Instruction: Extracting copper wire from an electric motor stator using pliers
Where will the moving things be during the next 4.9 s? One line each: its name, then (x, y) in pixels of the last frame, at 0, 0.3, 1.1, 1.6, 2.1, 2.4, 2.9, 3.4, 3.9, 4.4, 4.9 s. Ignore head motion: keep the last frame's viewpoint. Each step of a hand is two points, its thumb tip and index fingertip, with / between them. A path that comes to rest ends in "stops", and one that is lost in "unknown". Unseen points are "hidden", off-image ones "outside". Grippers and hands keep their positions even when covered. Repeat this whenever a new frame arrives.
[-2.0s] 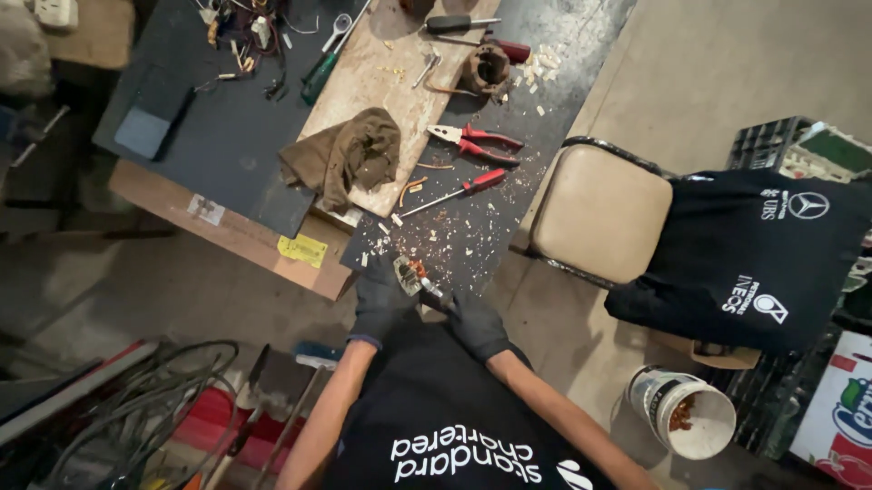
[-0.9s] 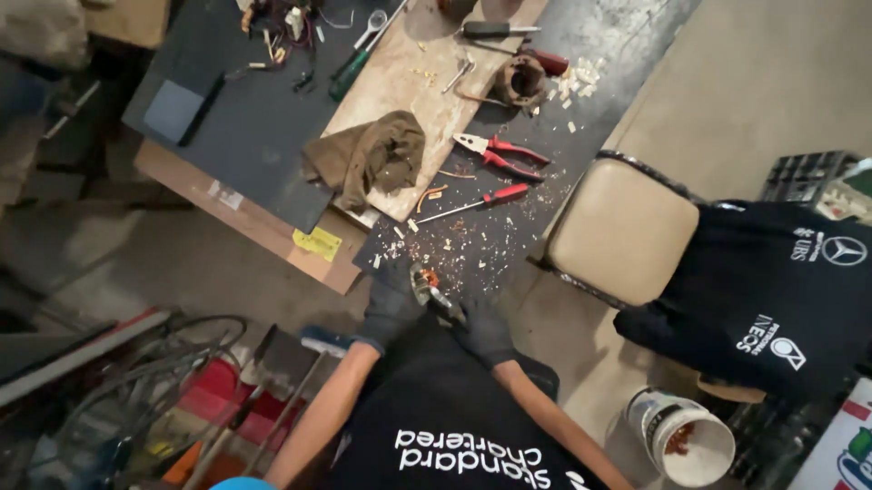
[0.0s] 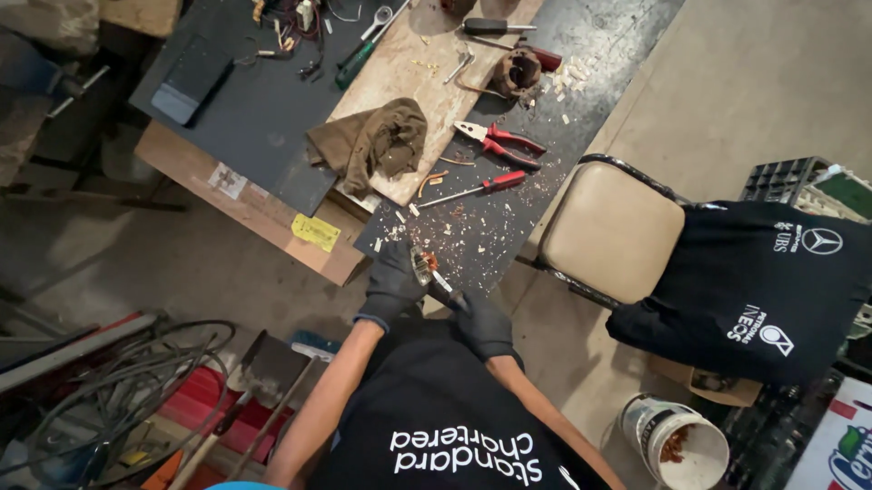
left hand: (429, 253)/(410, 252) (422, 247)/(405, 244) (423, 244)/(412, 246) (425, 255)/(409, 242) (423, 252)/(412, 236) (424, 240)/(416, 232) (427, 249)/(408, 233) (426, 270)/(411, 249) (430, 259)/(411, 246) (427, 271)/(414, 250) (430, 263)/(414, 242)

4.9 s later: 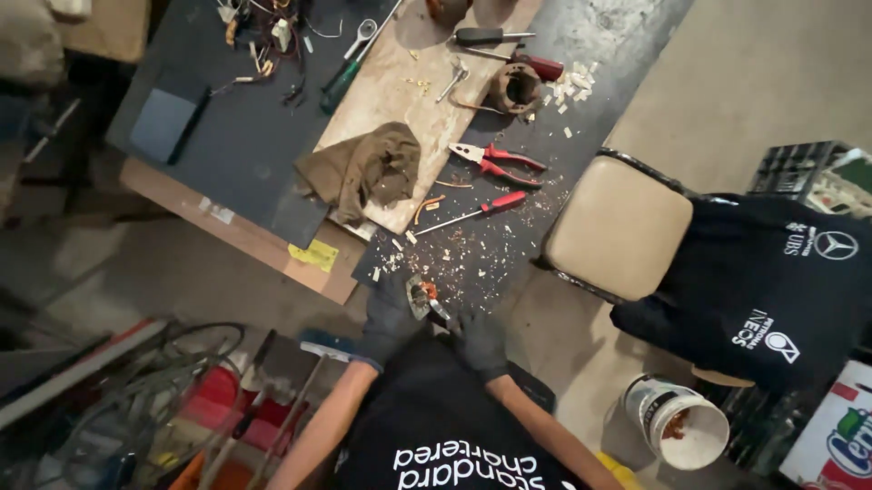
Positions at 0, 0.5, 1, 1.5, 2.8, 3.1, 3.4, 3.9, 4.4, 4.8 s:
dark-handled pliers: (444, 314) (441, 301) (446, 315) (431, 303) (437, 317) (436, 313) (435, 304) (437, 303) (430, 313) (435, 303)
left hand: (426, 298)/(409, 277) (421, 285)/(400, 270) (422, 299)/(397, 278) (419, 290)/(400, 276) (438, 329)/(403, 278) (435, 321)/(405, 276) (421, 300)/(402, 280) (417, 302)/(408, 279) (424, 307)/(411, 293) (427, 314)/(412, 284)

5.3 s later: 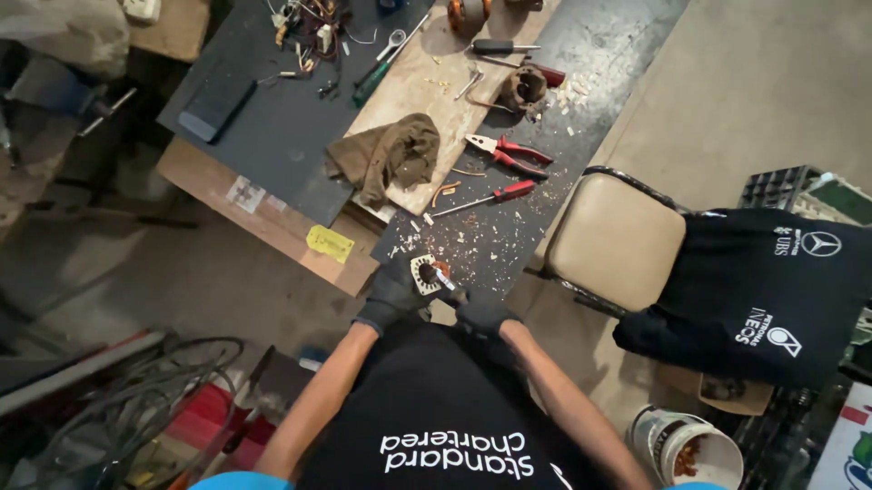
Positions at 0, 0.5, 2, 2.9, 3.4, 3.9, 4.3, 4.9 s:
left hand: (446, 286)/(433, 275) (446, 294)/(422, 261) (449, 291)/(416, 259) (446, 268)/(421, 253) (433, 260)/(407, 252) (429, 254)/(406, 247) (431, 251)/(410, 243) (434, 271)/(396, 254)
right hand: (455, 313)/(464, 308) (456, 319)/(466, 311) (455, 314)/(478, 301) (463, 306)/(471, 285) (450, 302)/(456, 282) (450, 305)/(460, 287) (451, 308)/(463, 292) (446, 304)/(458, 281)

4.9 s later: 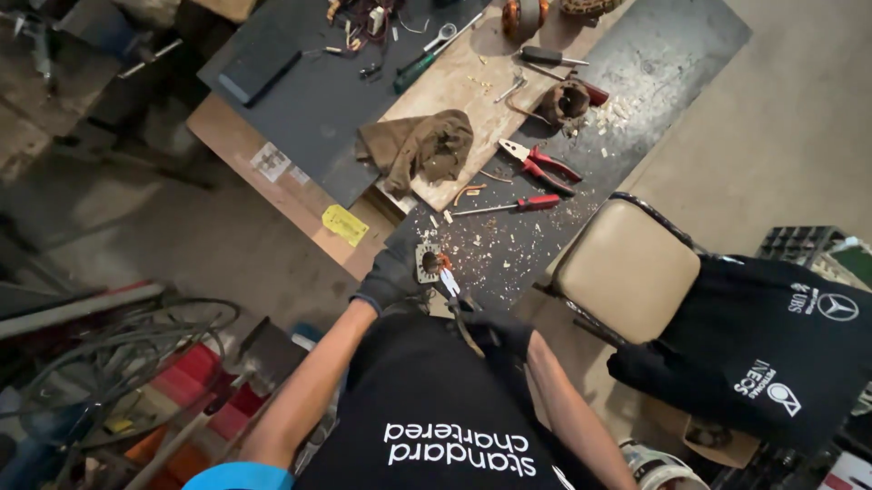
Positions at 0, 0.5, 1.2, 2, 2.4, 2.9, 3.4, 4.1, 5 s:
gray motor stator with copper winding: (429, 263) (434, 268) (434, 271) (447, 259) (445, 264) (446, 255) (442, 259) (442, 265) (450, 255)
dark-handled pliers: (454, 290) (456, 290) (456, 291) (463, 271) (470, 276) (475, 272) (461, 270) (452, 275) (451, 277)
left hand: (448, 263)/(412, 240) (441, 262)/(418, 239) (434, 263)/(422, 252) (456, 284)/(448, 253) (458, 289)/(439, 244) (459, 283)/(436, 233) (455, 286)/(436, 237) (451, 250)/(439, 243) (455, 255)/(447, 242)
right hand: (454, 299)/(468, 278) (487, 313)/(497, 293) (459, 304)/(472, 281) (467, 299)/(471, 270) (468, 296)/(476, 277) (477, 287)/(480, 272) (462, 288)/(472, 265) (460, 291)/(475, 278) (460, 305)/(467, 281)

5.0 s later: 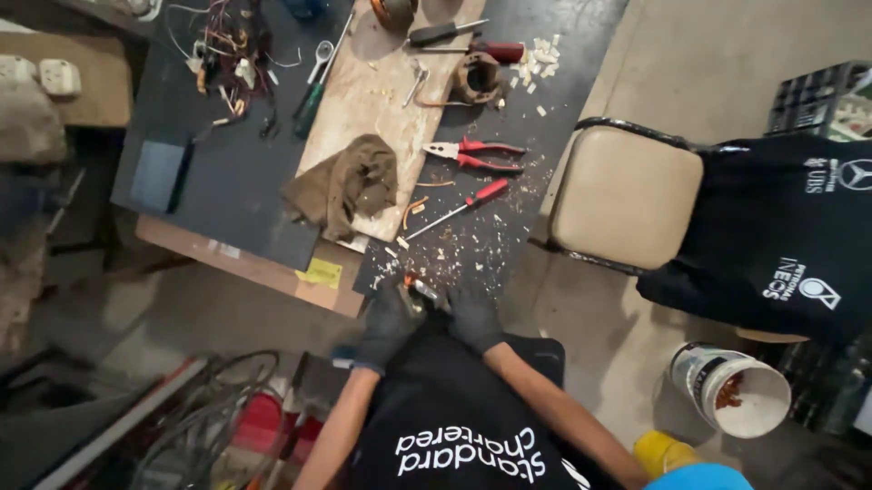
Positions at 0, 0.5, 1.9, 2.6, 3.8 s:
gray motor stator with copper winding: (409, 297) (429, 356) (546, 420) (540, 416) (445, 447)
dark-handled pliers: (432, 295) (479, 341) (632, 430) (617, 411) (518, 442)
left hand: (413, 295)/(401, 284) (416, 363)/(406, 334) (505, 395)/(564, 379) (527, 403)/(538, 377) (426, 432)/(439, 399)
right hand: (451, 320)/(449, 293) (507, 358)/(512, 351) (667, 471)/(639, 435) (666, 460)/(628, 416) (554, 478)/(536, 466)

